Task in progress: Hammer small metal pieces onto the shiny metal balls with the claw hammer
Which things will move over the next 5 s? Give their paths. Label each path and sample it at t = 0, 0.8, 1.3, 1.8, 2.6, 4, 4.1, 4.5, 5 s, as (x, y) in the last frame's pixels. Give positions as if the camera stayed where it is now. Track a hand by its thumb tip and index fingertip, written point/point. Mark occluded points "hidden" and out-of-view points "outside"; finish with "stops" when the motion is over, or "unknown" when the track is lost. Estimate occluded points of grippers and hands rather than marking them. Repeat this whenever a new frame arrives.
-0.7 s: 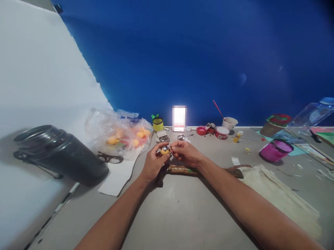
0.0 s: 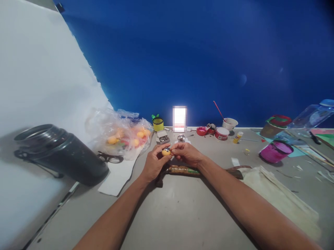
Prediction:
claw hammer with wooden handle: (189, 172) (189, 172) (189, 172) (190, 172) (193, 146) (189, 170) stops
shiny metal ball with yellow part: (166, 152) (166, 153) (165, 151) (154, 146) (158, 149) hidden hidden hidden hidden
left hand: (173, 155)/(171, 146) (173, 157)/(170, 147) (171, 154)/(168, 145) (159, 149)/(157, 140) (164, 152)/(163, 147) (168, 139)/(163, 140) (167, 139)/(163, 140) (162, 139)/(163, 139) (167, 149)/(166, 148)
right hand: (171, 152)/(171, 151) (169, 153)/(171, 152) (170, 150)/(173, 152) (176, 177)/(176, 165) (179, 145)/(176, 140) (175, 177)/(170, 171) (175, 177)/(170, 172) (176, 176)/(171, 172) (168, 152)/(169, 152)

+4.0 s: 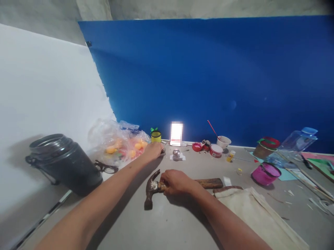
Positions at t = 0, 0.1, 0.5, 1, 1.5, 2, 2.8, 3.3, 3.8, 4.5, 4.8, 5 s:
left hand: (165, 153)/(159, 153) (163, 153)/(159, 154) (159, 152)/(160, 152) (161, 163)/(161, 162) (158, 168)/(160, 162) (159, 170)/(160, 158) (162, 173)/(161, 161) (161, 169)/(157, 162) (162, 170)/(160, 161) stops
right hand: (167, 193)/(163, 186) (167, 193)/(163, 187) (168, 192)/(164, 187) (162, 166)/(164, 166) (163, 164)/(166, 164) (164, 163)/(166, 164) (165, 165)/(166, 165) (167, 164)/(168, 163) (166, 164)/(168, 165) (165, 166)/(167, 165) (163, 169)/(165, 168) (162, 169)/(164, 169)

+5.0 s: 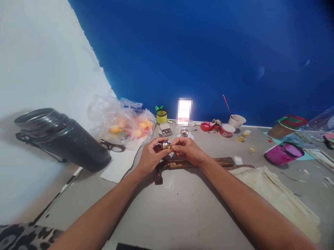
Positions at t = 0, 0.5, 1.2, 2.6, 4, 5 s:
claw hammer with wooden handle: (188, 165) (188, 165) (188, 165) (193, 146) (189, 168) (188, 165)
shiny metal ball with yellow part: (166, 146) (165, 146) (165, 147) (156, 144) (153, 134) hidden
left hand: (172, 150)/(168, 141) (171, 150)/(167, 142) (168, 150)/(165, 143) (161, 148)/(161, 139) (162, 135)/(160, 138) (164, 128)/(166, 129)
right hand: (171, 148)/(172, 147) (170, 149)/(172, 148) (167, 148)/(171, 148) (177, 141)/(175, 138) (167, 172)/(170, 169) (167, 172)/(170, 166)

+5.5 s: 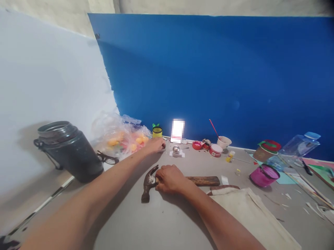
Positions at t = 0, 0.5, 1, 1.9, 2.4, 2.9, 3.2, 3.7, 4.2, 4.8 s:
claw hammer with wooden handle: (177, 181) (178, 181) (177, 181) (177, 181) (177, 181) (177, 181) (177, 181) (177, 181) (180, 183) (185, 159)
shiny metal ball with yellow part: hidden hidden (148, 150) (152, 161) (156, 162) (156, 163) (155, 163) (156, 163) (145, 153) (152, 159)
small metal piece: hidden hidden (157, 150) (164, 158) (160, 161) (160, 161) (159, 161) (159, 162) hidden hidden
left hand: (161, 148)/(164, 150) (160, 147)/(163, 149) (158, 150)/(158, 152) (155, 164)/(159, 156) (159, 166)/(161, 157) (159, 167)/(162, 158) (158, 167)/(161, 158) (159, 166)/(161, 158) (150, 158)/(149, 146) (156, 162)/(157, 156)
right hand: (158, 186)/(161, 182) (157, 187)/(160, 182) (158, 167)/(159, 167) (162, 159)/(165, 160) (159, 161)/(162, 163) (159, 162)/(161, 164) (156, 162)/(160, 164) (157, 162)/(161, 163) (161, 191)/(163, 182) (168, 154)/(170, 153)

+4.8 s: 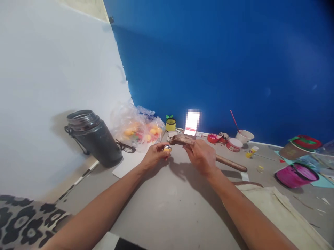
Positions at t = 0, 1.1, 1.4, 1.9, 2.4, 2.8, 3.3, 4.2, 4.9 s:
claw hammer with wooden handle: (201, 151) (199, 175) (196, 172) stops
shiny metal ball with yellow part: (166, 149) (161, 144) (161, 145) (168, 138) (174, 133) (165, 144) (168, 151) (169, 155) (169, 157)
small metal piece: hidden hidden hidden hidden hidden (176, 144) (175, 149) (173, 153) (173, 155)
left hand: (171, 152)/(172, 146) (166, 149)/(164, 141) (164, 148)/(164, 142) (175, 139)/(177, 141) (175, 136)/(176, 138) (174, 146)/(172, 147) (172, 154)/(173, 146) (172, 159)/(173, 152) (171, 159)/(173, 154)
right hand: (184, 145)/(185, 144) (176, 167)/(178, 166) (173, 169)/(175, 167) (170, 169)/(173, 164) (169, 170)/(173, 164) (177, 149)/(176, 148) (175, 150)/(176, 150) (173, 154)/(175, 156) (172, 155)/(175, 158)

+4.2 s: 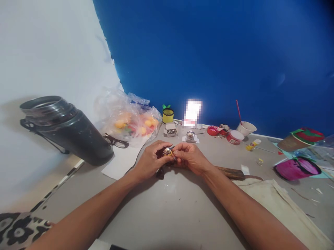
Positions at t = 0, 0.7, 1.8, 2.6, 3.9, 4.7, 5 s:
claw hammer with wooden handle: (196, 168) (196, 168) (196, 168) (203, 152) (207, 151) (208, 154) (208, 169)
shiny metal ball with yellow part: (168, 152) (168, 153) (169, 154) (149, 137) (160, 148) (155, 144) (151, 140)
left hand: (171, 156)/(173, 148) (171, 156)/(172, 150) (173, 158)/(173, 150) (149, 130)/(155, 135) (169, 153)/(167, 148) (157, 136)/(159, 138) (150, 132)/(154, 136)
right hand: (173, 152)/(174, 153) (171, 153)/(175, 154) (173, 156)/(176, 155) (185, 150)/(185, 149) (183, 145)/(183, 143) (187, 145)/(186, 138) (180, 160)/(180, 157)

